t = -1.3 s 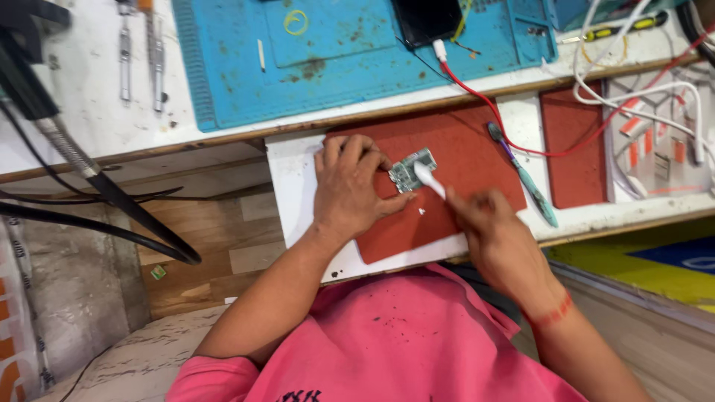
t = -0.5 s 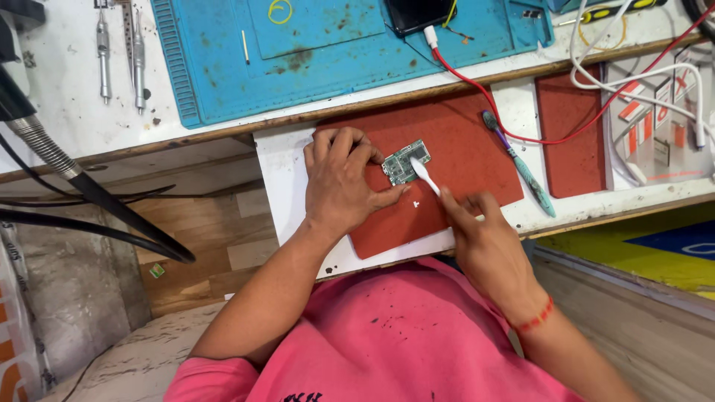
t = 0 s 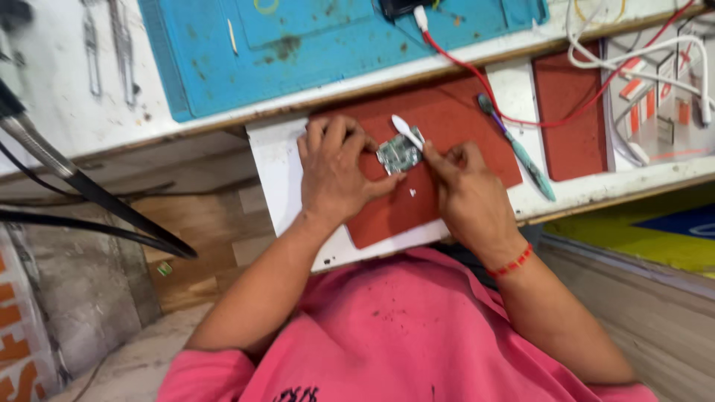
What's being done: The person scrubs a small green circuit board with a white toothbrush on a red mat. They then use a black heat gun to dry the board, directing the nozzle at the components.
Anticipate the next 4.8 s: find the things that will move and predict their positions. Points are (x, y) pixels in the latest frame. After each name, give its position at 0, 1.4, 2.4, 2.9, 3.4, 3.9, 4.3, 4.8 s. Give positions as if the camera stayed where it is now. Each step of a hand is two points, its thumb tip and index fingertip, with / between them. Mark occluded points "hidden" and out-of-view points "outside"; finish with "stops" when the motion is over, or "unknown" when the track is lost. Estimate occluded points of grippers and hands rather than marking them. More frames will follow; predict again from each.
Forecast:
white toothbrush: (414, 140) (426, 144) (418, 161) (412, 167) (404, 174) (410, 171) (412, 164) (398, 164)
right hand: (446, 187)/(430, 157) (457, 188)/(429, 160) (448, 195)/(424, 168) (447, 192)/(422, 167) (453, 196)/(423, 167) (453, 194)/(426, 164) (442, 187)/(420, 159) (443, 194)/(413, 165)

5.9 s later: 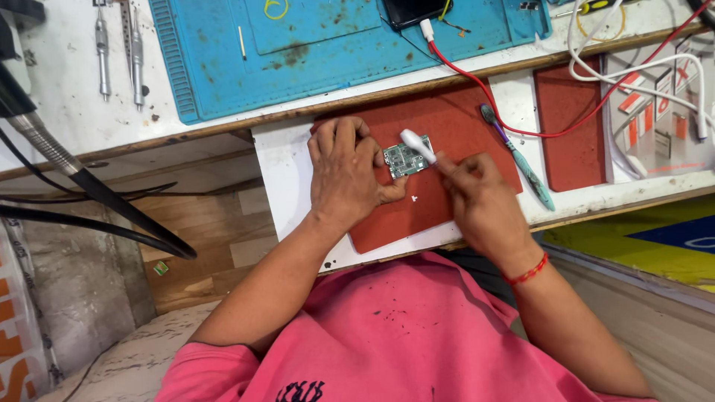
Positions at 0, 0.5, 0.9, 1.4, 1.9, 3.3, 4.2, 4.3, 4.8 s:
white toothbrush: (428, 154) (435, 155) (435, 154) (442, 143) (440, 154) (448, 149) (423, 169) (433, 153) (431, 160)
left hand: (401, 182)/(374, 165) (400, 184)/(381, 147) (403, 183)/(380, 151) (402, 184)/(377, 153) stops
right hand: (454, 200)/(428, 170) (458, 202)/(439, 169) (452, 188)/(440, 160) (456, 189)/(442, 159) (459, 196)/(443, 164) (472, 196)/(447, 165) (458, 191)/(436, 164) (463, 201)/(435, 170) (461, 203)/(434, 174)

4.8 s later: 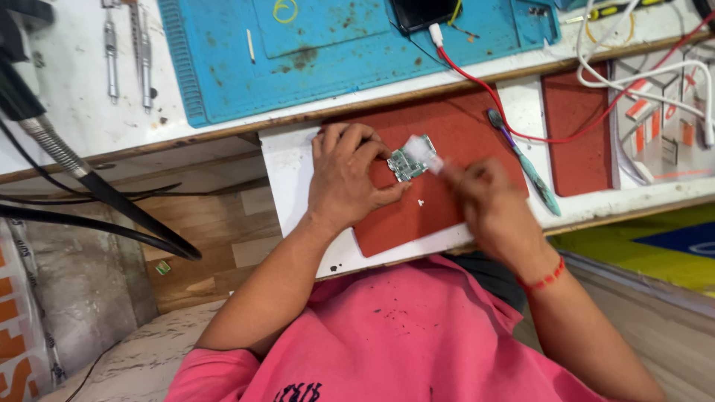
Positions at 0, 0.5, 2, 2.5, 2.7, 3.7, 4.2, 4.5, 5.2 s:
white toothbrush: (435, 163) (419, 175) (424, 174) (418, 174) (438, 167) (435, 159) (420, 173) (424, 166) (428, 160)
right hand: (465, 205)/(438, 177) (454, 207)/(432, 182) (458, 204)/(435, 175) (456, 194)/(438, 166) (471, 209)/(454, 177) (470, 205)/(438, 174) (453, 202)/(430, 177) (456, 194)/(434, 168) (458, 184)/(439, 158)

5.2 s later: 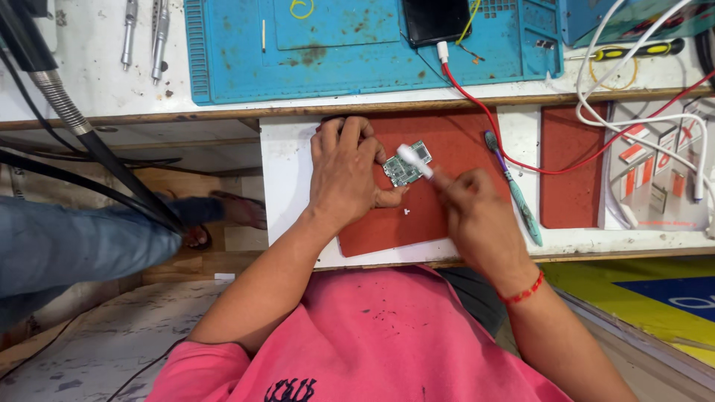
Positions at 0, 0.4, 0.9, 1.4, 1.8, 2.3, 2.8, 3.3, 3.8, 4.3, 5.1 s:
white toothbrush: (423, 169) (412, 184) (411, 186) (408, 192) (437, 166) (424, 194) (418, 170) (411, 191) (417, 191) (429, 182) (427, 180)
left hand: (400, 195)/(378, 163) (399, 196)/(378, 166) (399, 199)/(378, 167) (395, 202)/(375, 158) (390, 200)/(366, 171) (397, 199)/(379, 167) (401, 190)/(380, 163) (396, 192)/(386, 161) (390, 189)/(377, 170) (391, 186)/(376, 168) (394, 190)/(386, 150)
right hand: (449, 196)/(435, 168) (452, 207)/(430, 176) (440, 210)/(423, 183) (453, 213)/(425, 187) (462, 206)/(438, 179) (465, 217)/(440, 188) (447, 213)/(433, 179) (452, 214)/(430, 184) (456, 214)/(431, 189) (457, 206)/(441, 182) (448, 217)/(437, 184)

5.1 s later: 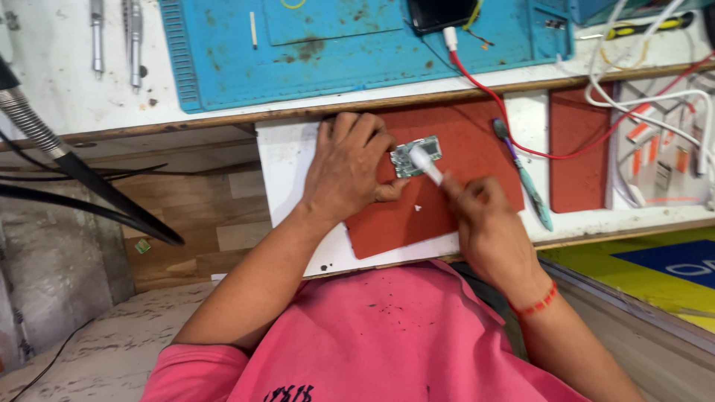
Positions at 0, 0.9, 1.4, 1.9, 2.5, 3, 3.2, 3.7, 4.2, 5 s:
white toothbrush: (433, 173) (436, 162) (445, 152) (439, 152) (439, 159) (451, 168) (442, 164) (423, 173) (421, 177) (436, 167)
small green circuit board: (416, 156) (425, 150) (426, 154) (425, 153) (432, 147) (425, 148) (424, 149) (424, 152) (424, 154) (451, 170)
left hand: (400, 186)/(389, 146) (404, 183)/(390, 147) (404, 186)/(386, 153) (407, 184)/(385, 151) (413, 184)/(389, 150) (409, 184)/(388, 152) (411, 182)/(390, 150) (408, 185)/(387, 154) (406, 186)/(389, 153) (408, 270)/(379, 219)
right hand: (457, 210)/(444, 178) (463, 193)/(450, 160) (462, 195)/(446, 164) (462, 203)/(439, 169) (463, 193)/(450, 159) (468, 195)/(457, 161) (467, 199)/(456, 165) (460, 204)/(445, 173) (467, 193)/(444, 168) (457, 205)/(448, 177)

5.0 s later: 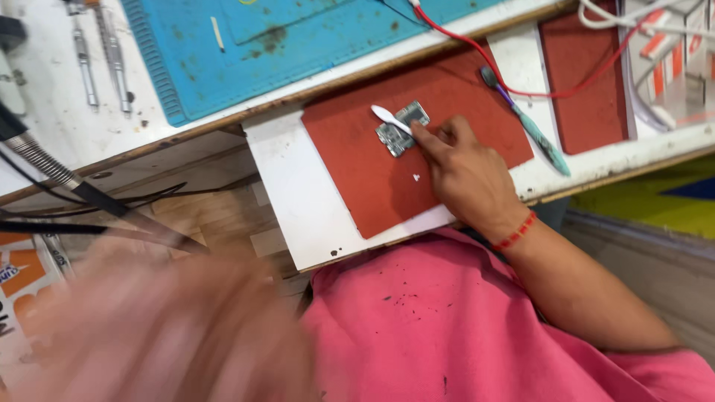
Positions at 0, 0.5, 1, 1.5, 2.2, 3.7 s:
white toothbrush: (401, 126) (411, 155) (446, 133) (402, 120) (408, 104) (392, 124)
small green circuit board: (402, 128) (416, 137) (408, 134) (371, 119) (378, 118) (388, 110)
left hand: (371, 251)/(322, 206) (415, 312)/(384, 254) (431, 213)/(393, 164) (376, 150)/(348, 92) (379, 148)/(348, 117) (384, 145)/(350, 120)
right hand: (434, 161)/(416, 134) (445, 179)/(425, 149) (479, 160)/(462, 131) (439, 161)/(414, 129) (444, 148)/(415, 122) (438, 153)/(412, 124)

